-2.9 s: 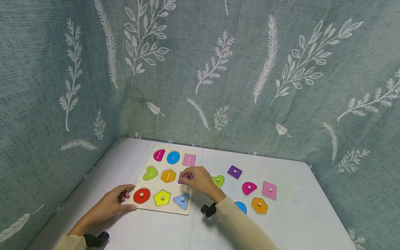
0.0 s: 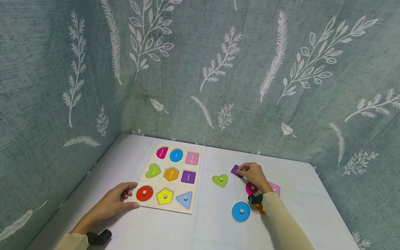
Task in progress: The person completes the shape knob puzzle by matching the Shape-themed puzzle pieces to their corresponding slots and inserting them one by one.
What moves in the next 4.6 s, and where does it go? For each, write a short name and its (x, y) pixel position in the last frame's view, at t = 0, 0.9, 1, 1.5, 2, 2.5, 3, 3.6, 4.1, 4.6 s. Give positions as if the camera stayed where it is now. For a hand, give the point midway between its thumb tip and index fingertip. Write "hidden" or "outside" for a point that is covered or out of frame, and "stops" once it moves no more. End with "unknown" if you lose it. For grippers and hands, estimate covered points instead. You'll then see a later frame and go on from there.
purple square puzzle piece: (238, 171) (239, 170) (239, 170) (234, 172) (229, 172) (223, 173) (217, 175) (208, 175) (201, 177) (193, 178)
right hand: (232, 170) (234, 170) (233, 170) (229, 172) (224, 172) (218, 173) (212, 174) (204, 175) (196, 177) (189, 178)

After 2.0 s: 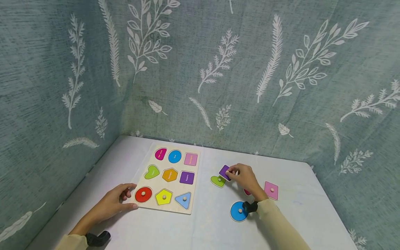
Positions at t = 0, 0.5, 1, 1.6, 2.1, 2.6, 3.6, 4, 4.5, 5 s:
purple square puzzle piece: (227, 172) (221, 173) (215, 175) (207, 175) (200, 177) (191, 178) (187, 177) stops
right hand: (222, 173) (217, 173) (211, 175) (202, 176) (195, 177) (188, 179) (182, 177) (181, 177) (182, 177) (199, 174)

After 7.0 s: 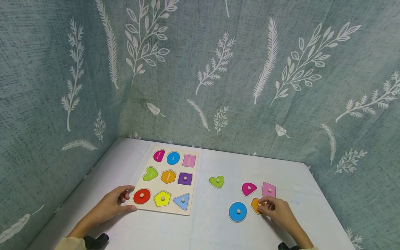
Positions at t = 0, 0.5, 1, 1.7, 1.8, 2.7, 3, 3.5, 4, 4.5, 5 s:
orange hexagon puzzle piece: (258, 206) (258, 206) (257, 207) (253, 204) (252, 203) (240, 197) (236, 196) (228, 195) (220, 192) (211, 188) (200, 186)
right hand: (252, 205) (254, 205) (253, 205) (248, 202) (247, 201) (235, 196) (232, 194) (224, 192) (216, 190) (207, 188) (197, 185)

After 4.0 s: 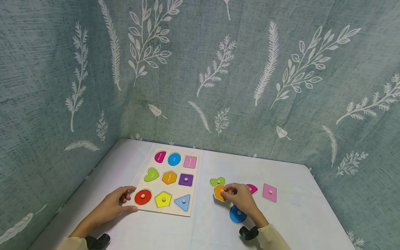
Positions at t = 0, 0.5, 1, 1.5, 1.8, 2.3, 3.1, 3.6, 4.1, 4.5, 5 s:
orange hexagon puzzle piece: (221, 192) (212, 189) (201, 186) (191, 185) (186, 184) (180, 182) (172, 179) (171, 176) stops
right hand: (217, 191) (208, 189) (198, 186) (187, 184) (182, 183) (175, 181) (168, 178) (167, 176) (165, 177) (166, 177) (170, 175)

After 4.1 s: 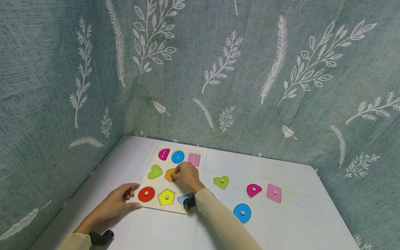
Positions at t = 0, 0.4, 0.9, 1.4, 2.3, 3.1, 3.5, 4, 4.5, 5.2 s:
green heart puzzle piece: (221, 182) (221, 182) (221, 182) (221, 182) (221, 183) (221, 180) (219, 178) (212, 176) (206, 174) (192, 174)
right hand: (168, 175) (169, 175) (174, 172) (201, 172) (217, 180) (218, 178) (216, 176) (208, 175) (202, 173) (188, 173)

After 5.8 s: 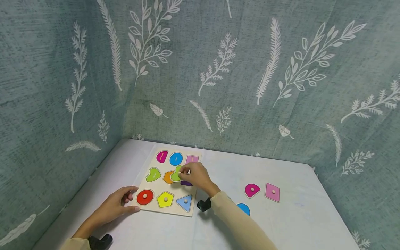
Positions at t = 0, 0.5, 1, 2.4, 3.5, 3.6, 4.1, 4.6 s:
green heart puzzle piece: (177, 175) (167, 176) (158, 176) (151, 174) stops
right hand: (175, 174) (163, 175) (156, 175) (150, 174) (161, 170) (164, 169) (187, 170) (214, 176)

